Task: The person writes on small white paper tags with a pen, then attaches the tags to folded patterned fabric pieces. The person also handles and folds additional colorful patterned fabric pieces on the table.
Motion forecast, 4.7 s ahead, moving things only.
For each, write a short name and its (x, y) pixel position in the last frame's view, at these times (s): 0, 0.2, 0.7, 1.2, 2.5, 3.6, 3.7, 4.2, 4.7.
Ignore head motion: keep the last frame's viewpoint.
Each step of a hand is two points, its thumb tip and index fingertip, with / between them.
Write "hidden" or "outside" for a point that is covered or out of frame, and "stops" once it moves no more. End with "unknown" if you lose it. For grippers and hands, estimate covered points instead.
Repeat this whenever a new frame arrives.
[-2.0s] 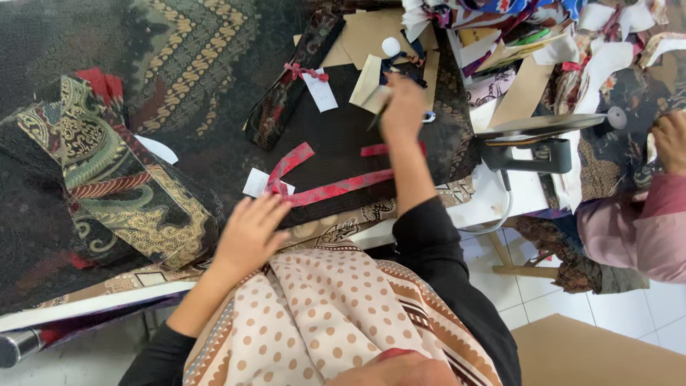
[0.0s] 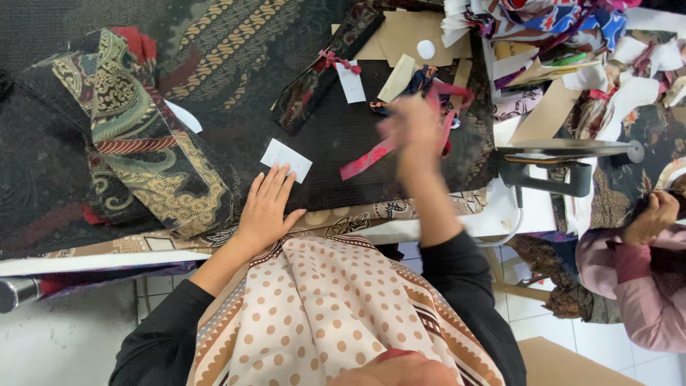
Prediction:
black pen: hidden hidden (506, 95) (340, 169) (332, 178) (330, 187) (329, 187) (333, 186) (344, 170)
right hand: (397, 108)/(391, 113) (408, 106)/(398, 107) (524, 73)/(531, 72) (309, 160)/(302, 152) (306, 167)/(309, 167) (303, 175)/(305, 175) (303, 175)/(306, 175) (306, 172)/(309, 171) (316, 156)/(312, 151)

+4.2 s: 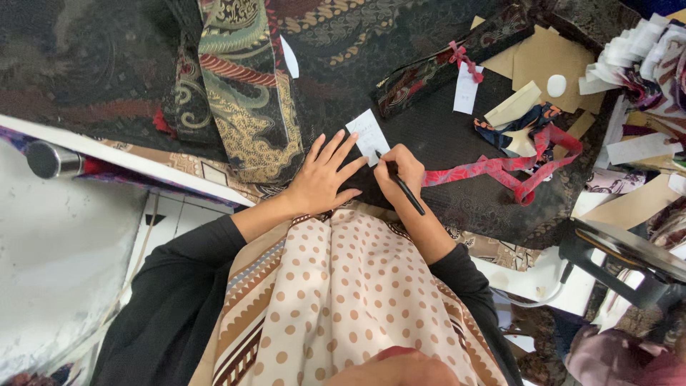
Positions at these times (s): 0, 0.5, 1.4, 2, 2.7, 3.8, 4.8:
black pen: (401, 183) (418, 171) (415, 173) (413, 176) (425, 171) (358, 48) (344, 41)
white paper tag with dark tie: (289, 57) (289, 57) (289, 57) (292, 62) (285, 71) (286, 68) (272, 57)
left hand: (359, 193)/(365, 158) (357, 190)/(363, 156) (355, 157)/(353, 113) (309, 124)/(298, 77) (325, 129)/(297, 88) (332, 124)/(299, 85) (329, 118)/(295, 77)
right hand: (380, 157)/(384, 159) (395, 146)/(394, 139) (391, 147)/(392, 139) (388, 151)/(389, 142) (397, 149)/(396, 140) (323, 57)/(324, 53) (310, 56)/(311, 56)

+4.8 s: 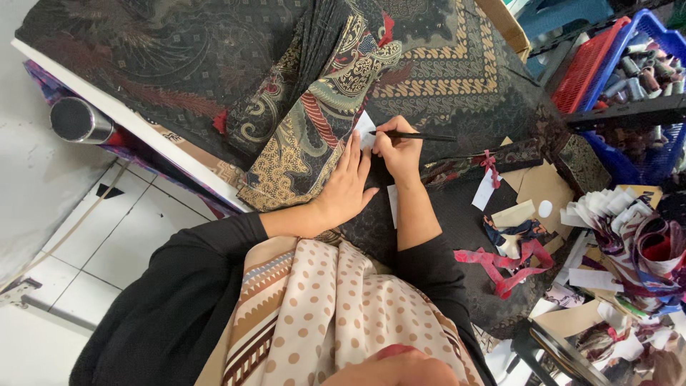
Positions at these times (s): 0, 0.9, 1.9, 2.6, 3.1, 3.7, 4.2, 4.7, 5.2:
black pen: (413, 135) (424, 132) (432, 246) (425, 251) (426, 251) (427, 255) (445, 220) stops
navy floral fabric strip: (511, 232) (511, 232) (511, 232) (511, 232) (511, 232) (511, 232) (499, 237) (484, 255) (397, 255)
left hand: (376, 189)/(364, 146) (377, 191)/(365, 149) (369, 246)/(390, 227) (370, 244)/(392, 225) (369, 244)/(391, 225) (368, 246)/(391, 227) (376, 238)/(386, 222) (404, 258)/(423, 235) (388, 220)/(384, 224)
right hand: (379, 132)/(381, 133) (391, 126)/(392, 127) (409, 220)/(411, 221) (401, 228)/(402, 229) (403, 224)/(403, 226) (404, 224)/(404, 227) (477, 227)/(463, 236) (446, 252)/(450, 253) (436, 286)/(441, 277)

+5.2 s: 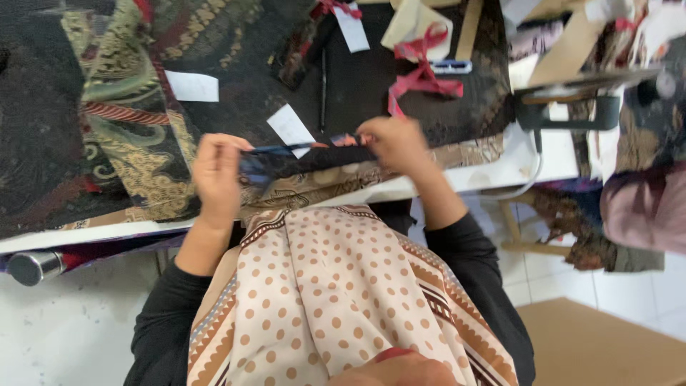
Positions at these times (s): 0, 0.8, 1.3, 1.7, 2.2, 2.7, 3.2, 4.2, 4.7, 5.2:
white paper tag: (290, 129) (290, 129) (290, 129) (290, 129) (289, 137) (277, 138) (287, 142) (295, 185) (297, 177) (304, 172)
navy floral fabric strip: (308, 158) (419, 187) (428, 145) (328, 180) (410, 195) (417, 195) (376, 185) (303, 168) (302, 162) (305, 194)
left hand: (234, 144)/(241, 150) (366, 214)/(372, 168) (304, 179)/(302, 175) (313, 182)/(312, 178) (285, 148)/(270, 136) (268, 136)/(237, 99) (285, 153)/(248, 107) (292, 157)/(297, 157) (295, 171)/(282, 150) (282, 165)/(301, 141)
right hand: (368, 147)/(361, 136) (421, 212)/(428, 203) (448, 160)/(463, 139) (343, 180)/(340, 168) (323, 171)/(321, 167) (327, 139)/(324, 134) (291, 150)/(291, 147) (299, 164)/(298, 158) (303, 161)/(302, 155) (314, 179)/(313, 174)

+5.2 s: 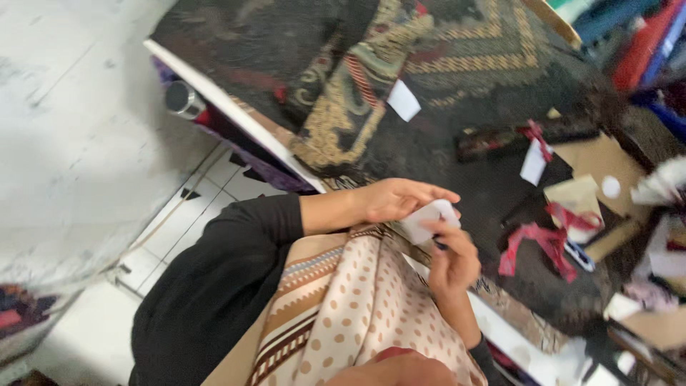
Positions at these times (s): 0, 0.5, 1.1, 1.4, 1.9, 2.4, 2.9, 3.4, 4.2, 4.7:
white paper tag: (430, 220) hidden hidden hidden (428, 190) (454, 159) (454, 159) (435, 156) (410, 153) (417, 140)
navy floral fabric strip: (441, 240) (435, 251) (430, 214) (435, 216) (443, 175) (480, 187) (480, 187) (481, 204) (483, 224) (495, 226)
folded green and gold batik fabric stack: (359, 86) (359, 86) (359, 86) (359, 86) (359, 86) (374, 86) (382, 110) (484, 173) (446, 184) (446, 184)
left hand: (431, 204)/(454, 201) (431, 219)/(445, 212) (423, 207)/(433, 203) (425, 212)/(435, 204) (411, 188)/(418, 175) (366, 302)/(416, 281) (389, 96)/(371, 78) (457, 148)/(469, 144) (414, 145)/(413, 147) (397, 138)/(411, 122)
right hand: (448, 235)/(452, 232) (450, 206)/(446, 211) (434, 214)/(436, 206) (441, 213)/(457, 192) (452, 180)/(453, 174) (394, 110)/(400, 94) (393, 126)/(401, 109) (446, 214)/(497, 193) (483, 228)/(487, 229) (498, 234)/(516, 228)

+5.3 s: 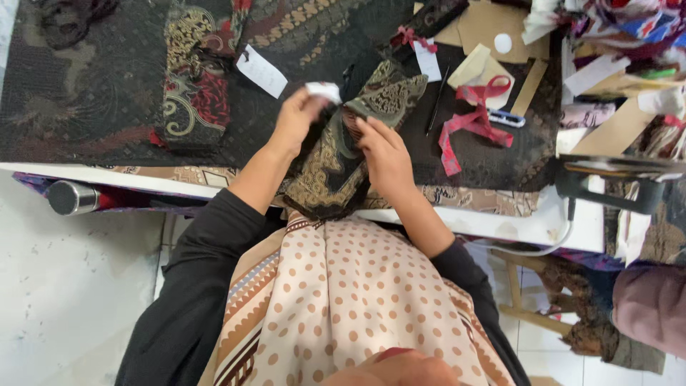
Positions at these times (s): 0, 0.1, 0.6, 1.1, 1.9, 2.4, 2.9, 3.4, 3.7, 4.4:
white paper tag: (324, 93) (309, 112) (380, 121) hidden hidden hidden (380, 170) (366, 157) (362, 153) (361, 171)
navy floral fabric strip: (349, 109) (340, 117) (343, 151) (354, 140) (359, 163) (350, 161) (365, 161) (347, 164) (344, 168) (345, 175)
left hand: (322, 103)/(326, 99) (318, 107)/(323, 104) (352, 154)/(353, 148) (359, 133)/(356, 133) (354, 166)/(346, 159) (332, 163)/(327, 162) (357, 165)/(360, 162) (352, 164)/(361, 157) (351, 158)/(356, 148) (348, 167)/(356, 149)
right hand: (368, 150)/(363, 132) (358, 147)/(352, 133) (357, 149)/(353, 147) (355, 156)/(361, 141) (364, 164)/(361, 162) (372, 167)/(370, 160) (373, 169)/(381, 160) (386, 156)/(374, 146) (370, 163)/(372, 160) (356, 165)/(364, 149)

